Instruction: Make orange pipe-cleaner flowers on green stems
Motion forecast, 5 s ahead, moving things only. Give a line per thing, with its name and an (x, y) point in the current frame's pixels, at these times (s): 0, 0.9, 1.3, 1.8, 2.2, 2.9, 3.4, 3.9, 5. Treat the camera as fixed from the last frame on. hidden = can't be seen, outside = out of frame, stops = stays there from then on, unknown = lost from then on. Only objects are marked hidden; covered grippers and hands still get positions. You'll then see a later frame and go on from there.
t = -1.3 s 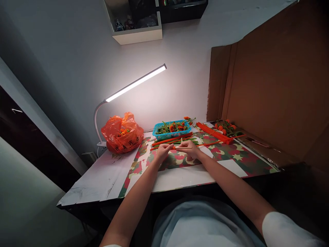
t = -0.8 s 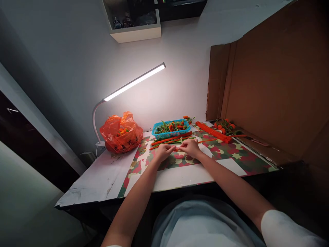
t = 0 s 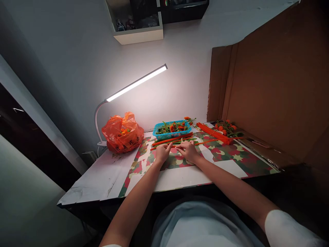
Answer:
orange pipe cleaner: (195, 145) (198, 148) (196, 144) (195, 144) (200, 150) (199, 145) (199, 146) (199, 145) (199, 143)

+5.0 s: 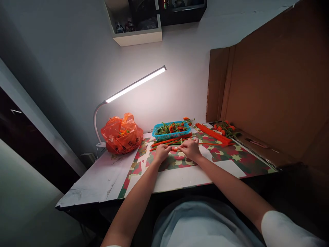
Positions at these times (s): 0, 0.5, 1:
orange pipe cleaner: (198, 143) (198, 147) (199, 152)

